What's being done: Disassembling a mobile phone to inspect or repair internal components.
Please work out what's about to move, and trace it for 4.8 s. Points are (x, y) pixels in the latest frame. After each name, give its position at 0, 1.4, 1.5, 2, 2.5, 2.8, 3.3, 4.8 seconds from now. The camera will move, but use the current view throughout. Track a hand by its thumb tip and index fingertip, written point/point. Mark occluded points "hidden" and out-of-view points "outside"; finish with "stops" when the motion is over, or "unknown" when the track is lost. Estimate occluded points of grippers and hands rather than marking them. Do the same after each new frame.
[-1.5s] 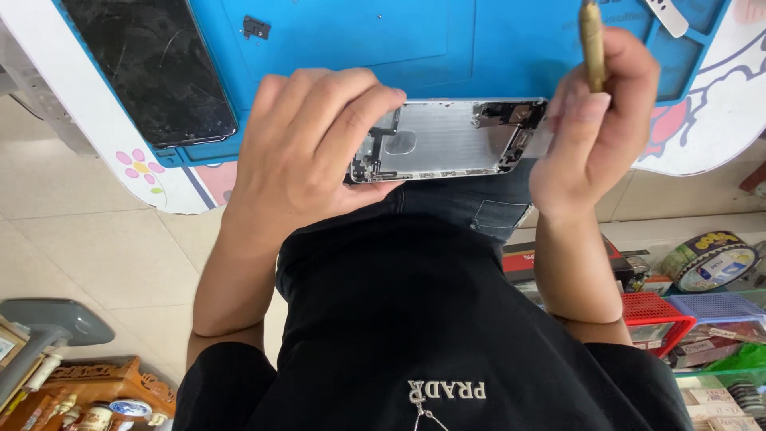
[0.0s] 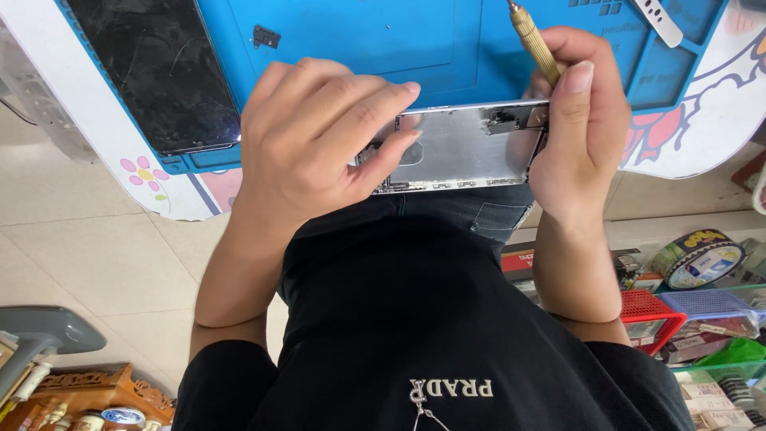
silver phone rear housing: (452, 148) (442, 170) (442, 184) (504, 194) (538, 111) (522, 92) (500, 91) (481, 81)
gold precision screwdriver: (539, 50) (596, 10) (622, 24) (627, 199) (615, 166) (565, 150) (518, 122) (578, 21)
left hand: (407, 123)/(409, 93) (412, 242)/(391, 144) (408, 251)/(394, 156) (466, 258)/(493, 104) (487, 152)/(513, 67) (477, 182)/(507, 125) (444, 215)/(456, 187) (481, 101)/(499, 71)
right hand: (584, 68)/(542, 58) (625, 52)/(595, 19) (642, 74)/(620, 44) (598, 213)/(603, 197) (593, 154)/(594, 158) (554, 151)/(568, 159) (527, 145)/(536, 148) (509, 38)/outside

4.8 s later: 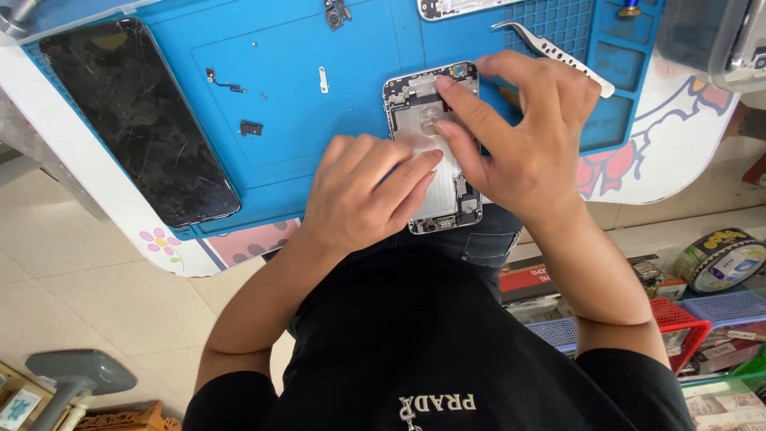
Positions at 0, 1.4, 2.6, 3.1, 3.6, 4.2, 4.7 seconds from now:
small black camera module: (336, 13) (336, 13) hidden hidden hidden (394, 179) (409, 196)
left hand: (430, 174)/(438, 153) (427, 173)/(434, 150) (420, 179)/(425, 161) (419, 183)/(422, 167) (415, 192)/(418, 177) (376, 208)/(370, 198) (398, 198)/(388, 204)
right hand: (446, 124)/(447, 90) (437, 135)/(451, 88) (455, 142)/(446, 99) (406, 89)/(387, 53) (466, 34)/(470, 47) (406, 183)/(403, 177) (414, 217)/(421, 208)

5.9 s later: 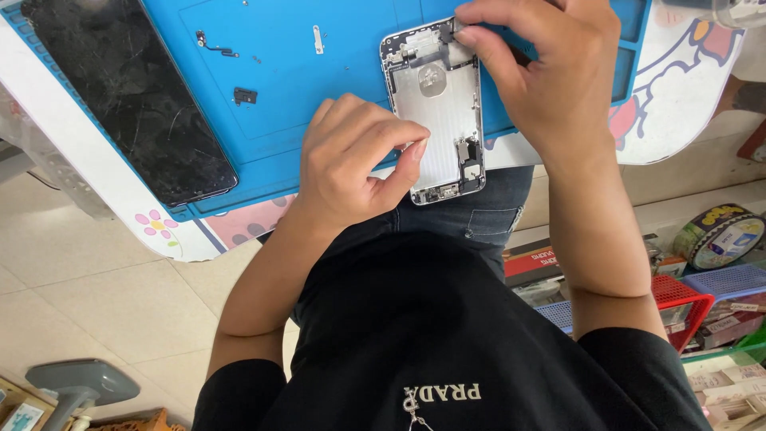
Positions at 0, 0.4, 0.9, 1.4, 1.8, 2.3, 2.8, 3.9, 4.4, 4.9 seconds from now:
left hand: (423, 139)/(419, 139) (425, 138)/(422, 136) (417, 94)/(441, 37) (413, 96)/(446, 37) (411, 97)/(439, 44) (419, 96)/(443, 42) (422, 97)/(435, 42) (397, 145)/(395, 102) (387, 181)/(375, 175) (379, 180)/(377, 178)
right hand: (476, 44)/(479, 23) (474, 46)/(472, 26) (482, 55)/(467, 35) (486, 77)/(470, 42) (487, 61)/(467, 34) (485, 70)/(469, 45) (483, 92)/(476, 47) (449, 102)/(438, 61) (408, 142)/(431, 135) (444, 201)/(451, 194)

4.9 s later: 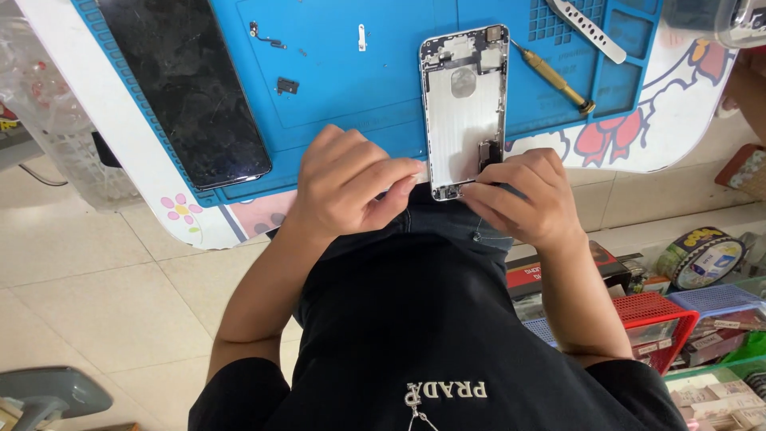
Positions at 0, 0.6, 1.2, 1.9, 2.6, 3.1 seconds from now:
silver phone rear housing: (464, 113) (527, 143) (469, 161) (443, 150) (437, 115) (440, 89)
small black camera module: (493, 35) (512, 69) (473, 97) (470, 80) (456, 33) (459, 3)
left hand: (412, 171)/(412, 168) (400, 214)/(389, 207) (416, 221)/(383, 219) (419, 210)/(377, 215) (422, 210)/(374, 212) (419, 207)/(371, 206)
right hand: (461, 198)/(470, 190) (572, 208)/(589, 221) (483, 222)/(500, 240) (446, 217)/(456, 228) (442, 212)/(456, 189) (482, 144)/(486, 134)

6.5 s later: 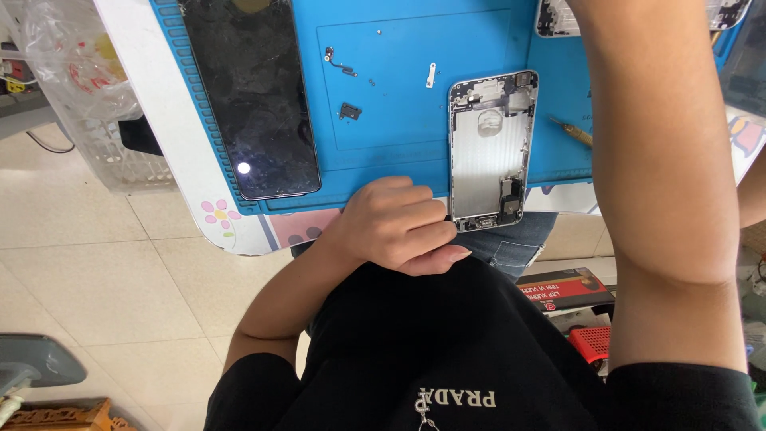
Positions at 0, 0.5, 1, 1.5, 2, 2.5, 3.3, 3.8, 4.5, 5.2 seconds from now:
silver phone rear housing: (491, 151) (491, 151) (491, 151) (491, 151) (491, 151) (491, 151) (475, 157) (507, 150) (541, 170) (485, 174)
black smartphone with cracked screen: (251, 93) (251, 93) (251, 93) (251, 93) (237, 114) (162, 185) (242, 98) (239, 108) (230, 112) (230, 112)
small black camera module: (524, 80) (524, 80) (524, 80) (524, 80) (524, 80) (524, 80) hidden hidden (565, 91) (504, 104)
left hand: (464, 247)/(427, 239) (464, 247)/(431, 237) (449, 262)/(419, 256) (313, 138)/(193, 108) (282, 132)/(203, 99) (223, 225)/(102, 168) (279, 165)/(197, 101) (291, 156)/(192, 102) (305, 186)/(275, 152) (460, 222)/(484, 204)

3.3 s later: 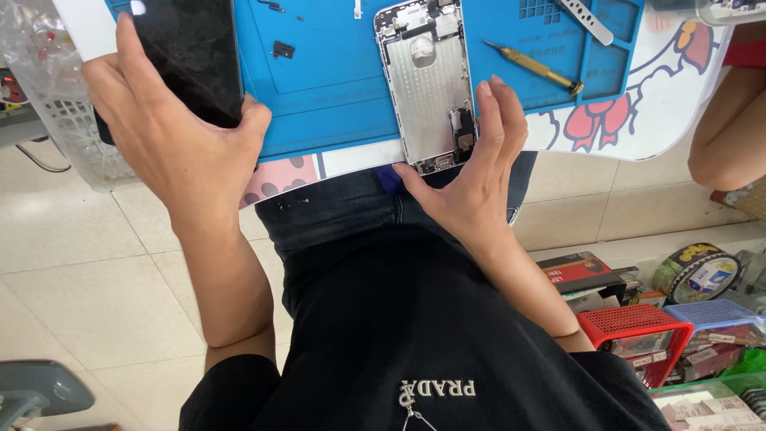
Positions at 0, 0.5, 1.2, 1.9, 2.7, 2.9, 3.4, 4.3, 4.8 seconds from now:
silver phone rear housing: (427, 84) (460, 75) (498, 91) (438, 101) (441, 89) (442, 89) (446, 62) (443, 65) (440, 67)
gold precision screwdriver: (535, 67) (535, 67) (535, 67) (535, 67) (535, 67) (535, 67) (535, 67) (573, 61) (607, 40)
black smartphone with cracked screen: (189, 50) (186, 59) (178, 63) stops
small black camera module: hidden hidden outside (445, 21) (448, 17) (452, 18) outside outside outside
left hand: (235, 117)/(128, 33) (243, 103)/(121, 31) (239, 103)/(198, 61) (418, 150)/(435, 120) (423, 121)/(433, 87) (425, 113)/(433, 84) (432, 126)/(433, 84) (429, 135)/(430, 96) (425, 136)/(426, 99)
right hand: (400, 163)/(488, 90) (457, 148)/(534, 56) (482, 173)/(569, 100) (424, 186)/(509, 110) (445, 173)/(489, 112) (436, 186)/(473, 137) (435, 164)/(477, 108) (598, 58)/(605, 53) (674, 30)/(648, 35)

